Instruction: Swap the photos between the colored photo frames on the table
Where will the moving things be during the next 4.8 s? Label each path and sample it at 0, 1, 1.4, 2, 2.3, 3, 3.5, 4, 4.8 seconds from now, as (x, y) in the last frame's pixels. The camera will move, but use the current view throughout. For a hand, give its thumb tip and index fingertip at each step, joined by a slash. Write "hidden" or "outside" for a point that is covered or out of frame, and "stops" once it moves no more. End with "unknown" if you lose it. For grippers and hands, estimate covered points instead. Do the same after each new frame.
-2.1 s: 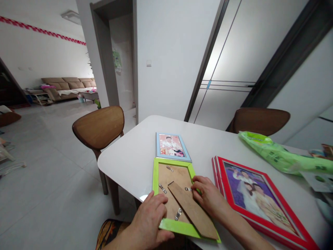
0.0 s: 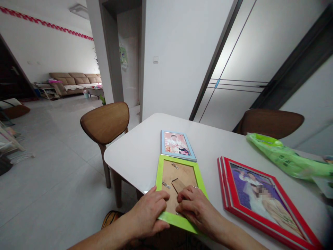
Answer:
green photo frame: (180, 190) (182, 194) (205, 196) (290, 182) (289, 190) (258, 185) stops
light blue photo frame: (177, 144) (177, 144) (177, 144) (177, 144) (177, 144) (178, 143) (175, 184) (167, 169) (171, 175)
left hand: (168, 229)/(168, 215) (181, 241)/(178, 215) (204, 229)/(198, 222) (308, 225)/(276, 177) (279, 208)/(265, 186) (192, 166)/(190, 153) (164, 214)/(172, 201) (167, 189)/(161, 176) (161, 207)/(162, 194)
right hand: (181, 208)/(177, 215) (181, 159)/(183, 165) (217, 201)/(205, 203) outside/(316, 195) outside/(331, 196) (269, 188)/(260, 175) (208, 193)/(206, 177) (175, 189)/(175, 174) (169, 192)/(166, 195)

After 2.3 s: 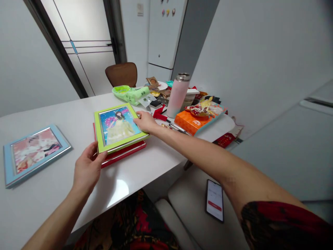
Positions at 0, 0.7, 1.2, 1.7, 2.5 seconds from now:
green photo frame: (118, 126) (110, 136) stops
light blue photo frame: (36, 151) (34, 155) (53, 206) (17, 211) (36, 206)
left hand: (106, 149)/(100, 139) (49, 173)/(40, 160) outside outside outside
right hand: (134, 120)/(134, 114) (95, 141)/(93, 134) (65, 189)/(63, 173) (2, 248)/(10, 217) outside

